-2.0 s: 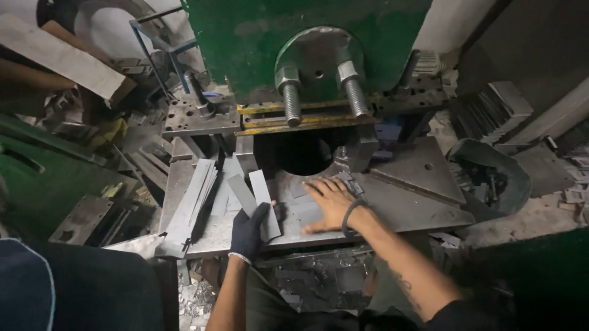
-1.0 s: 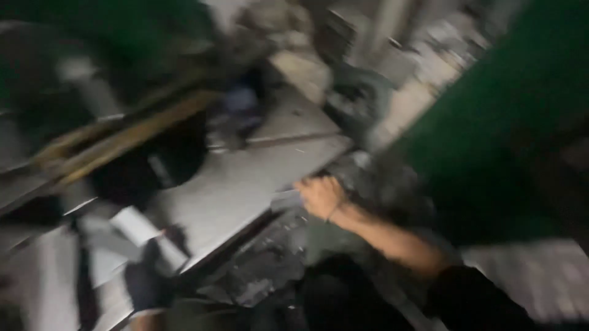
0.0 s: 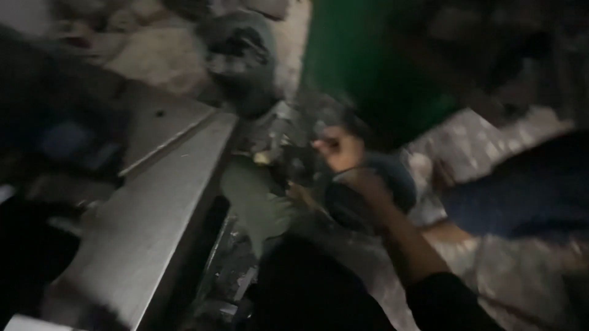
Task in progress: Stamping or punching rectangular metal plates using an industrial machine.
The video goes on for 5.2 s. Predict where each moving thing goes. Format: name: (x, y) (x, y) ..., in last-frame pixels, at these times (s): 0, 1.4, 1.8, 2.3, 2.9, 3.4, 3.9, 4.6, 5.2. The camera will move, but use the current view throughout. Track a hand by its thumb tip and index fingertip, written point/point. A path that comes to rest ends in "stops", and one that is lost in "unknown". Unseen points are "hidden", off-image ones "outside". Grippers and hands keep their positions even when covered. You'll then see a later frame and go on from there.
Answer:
small bunch of metal plates: hidden (70, 330) (74, 321) (85, 319) (74, 313) (68, 315) (67, 312) (70, 324) (79, 318)
grey metal plate: hidden hidden hidden hidden hidden (57, 314) (78, 302) outside outside
right hand: (316, 146)/(326, 136) (76, 155)/(71, 158) (80, 155)/(60, 165) (33, 178)/(55, 166) (64, 170)/(83, 143) (127, 213)/(128, 216) (114, 268)/(117, 261) (52, 167)/(31, 170) (51, 166)/(51, 160)

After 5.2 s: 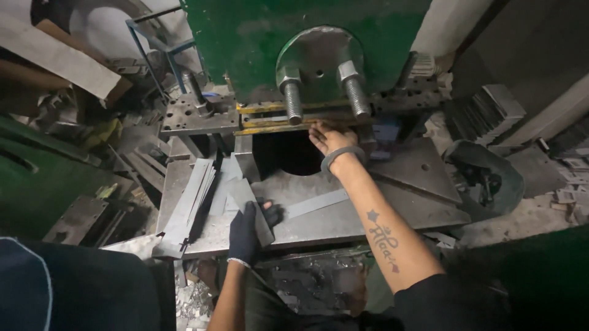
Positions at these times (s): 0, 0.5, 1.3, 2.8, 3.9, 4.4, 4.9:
grey metal plate: (293, 120) (300, 148) (315, 201) (315, 201) hidden hidden hidden
grey metal plate: hidden hidden (268, 212) (294, 123) (316, 194) (312, 198) (307, 203)
grey metal plate: hidden hidden hidden hidden (252, 207) (291, 182) (286, 119)
left hand: (252, 199)/(259, 199) (252, 196)/(255, 198) (273, 210)/(266, 212) (242, 203)/(259, 202) (242, 199)/(264, 212) (268, 224)/(264, 207) (254, 199)/(277, 210)
right hand: (326, 127)/(325, 123) (332, 130)/(321, 123) (304, 207)/(306, 208) (333, 127)/(326, 125) (320, 197)/(320, 198) (292, 186)/(293, 184) (307, 129)/(315, 122)

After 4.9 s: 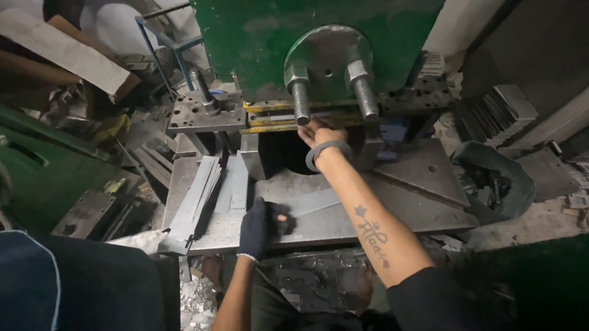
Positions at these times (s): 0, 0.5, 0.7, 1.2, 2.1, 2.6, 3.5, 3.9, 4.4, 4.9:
grey metal plate: (293, 118) (294, 119) (300, 125) (316, 140) (318, 201) stops
thick bunch of metal plates: hidden hidden hidden hidden hidden hidden (282, 230) (271, 202) stops
grey metal plate: hidden hidden hidden hidden hidden hidden hidden (313, 155) (294, 116) (298, 115)
left hand: (260, 197)/(282, 208) (260, 200)/(280, 209) (261, 199)/(281, 208) (255, 199)/(275, 208) (249, 195)/(235, 193) (239, 193)/(230, 196) (288, 251)/(285, 239) (288, 217)/(275, 211) (286, 215)/(279, 213) (288, 215)/(283, 213)
right hand: (314, 128)/(321, 121) (321, 118)/(327, 123) (334, 123)/(328, 121) (324, 144)/(325, 146) (327, 218)/(326, 223) (327, 220)/(325, 224) (308, 221)/(305, 219) (331, 158)/(336, 156) (344, 128)/(338, 120) (338, 126)/(330, 122)

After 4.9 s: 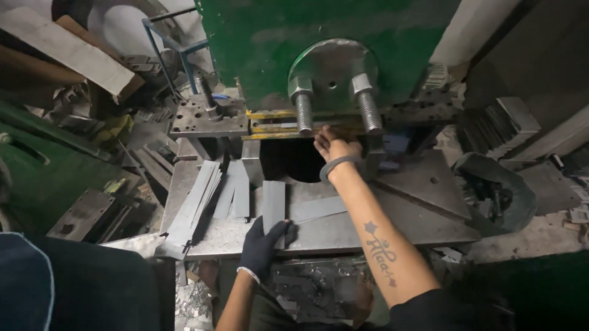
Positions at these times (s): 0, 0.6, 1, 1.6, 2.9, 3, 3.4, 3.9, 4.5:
grey metal plate: (302, 125) (313, 143) (325, 161) (318, 224) (318, 224) (318, 224) (318, 224) (318, 224) hidden
grey metal plate: hidden hidden hidden (295, 210) (301, 128) (299, 126) (309, 144) (324, 169) (329, 214)
left hand: (288, 223)/(282, 220) (275, 222)/(275, 219) (282, 219)/(269, 211) (289, 224)/(279, 213) (287, 221)/(278, 213) (285, 218)/(278, 212) (281, 217)/(276, 210) (282, 220)/(275, 213) (289, 223)/(279, 215)
right hand: (340, 134)/(333, 130) (329, 136)/(327, 129) (331, 158)/(334, 158) (303, 209)/(304, 205) (331, 134)/(333, 133) (333, 134)/(332, 132) (331, 141)/(339, 131) (332, 172)/(331, 177) (299, 209)/(305, 205)

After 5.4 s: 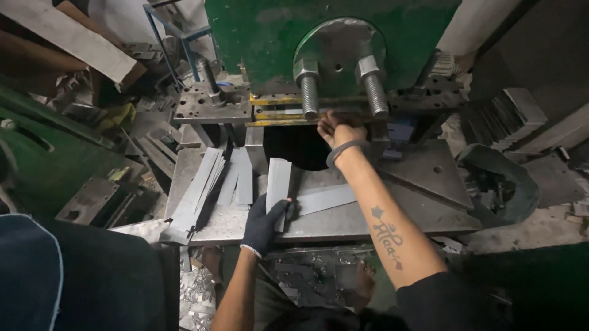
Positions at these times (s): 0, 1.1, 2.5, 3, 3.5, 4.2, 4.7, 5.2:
grey metal plate: hidden hidden hidden hidden hidden (300, 193) (314, 113) (316, 113)
left hand: (290, 198)/(286, 200) (281, 192)/(283, 193) (282, 216)/(289, 198) (281, 199)/(285, 202) (284, 202)/(278, 198) (290, 201)/(280, 194) stops
right hand: (334, 120)/(335, 114) (338, 114)/(348, 118) (439, 251)/(443, 244) unknown

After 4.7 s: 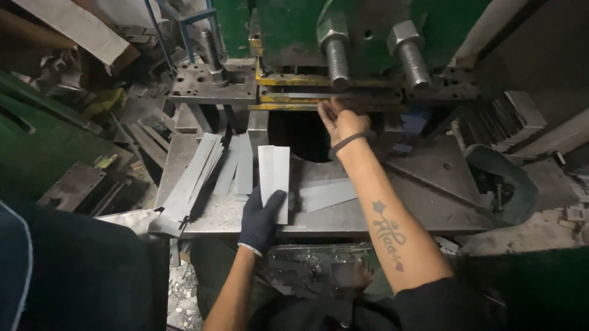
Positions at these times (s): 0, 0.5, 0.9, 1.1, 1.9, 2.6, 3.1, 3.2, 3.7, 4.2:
grey metal plate: (318, 96) (324, 95) (327, 94) (325, 95) (344, 188) (336, 203) stops
grey metal plate: hidden hidden hidden hidden hidden (326, 152) (323, 96) (320, 94) (322, 96) hidden
left hand: (286, 193)/(275, 186) (287, 193)/(274, 185) (286, 188)/(276, 184) (285, 190)/(273, 183) (282, 201)/(270, 191) (287, 197)/(277, 190) (287, 198)/(277, 187) (287, 198)/(275, 188) (284, 197)/(275, 189) (269, 196)/(278, 195)
right hand: (337, 106)/(345, 104) (340, 105)/(345, 107) (342, 99)/(346, 104) (340, 100)/(348, 101) (345, 190)/(345, 189) (331, 160)/(333, 159) (342, 105)/(338, 102) (348, 106)/(348, 101) (343, 102)/(347, 101) (364, 107)/(346, 103)

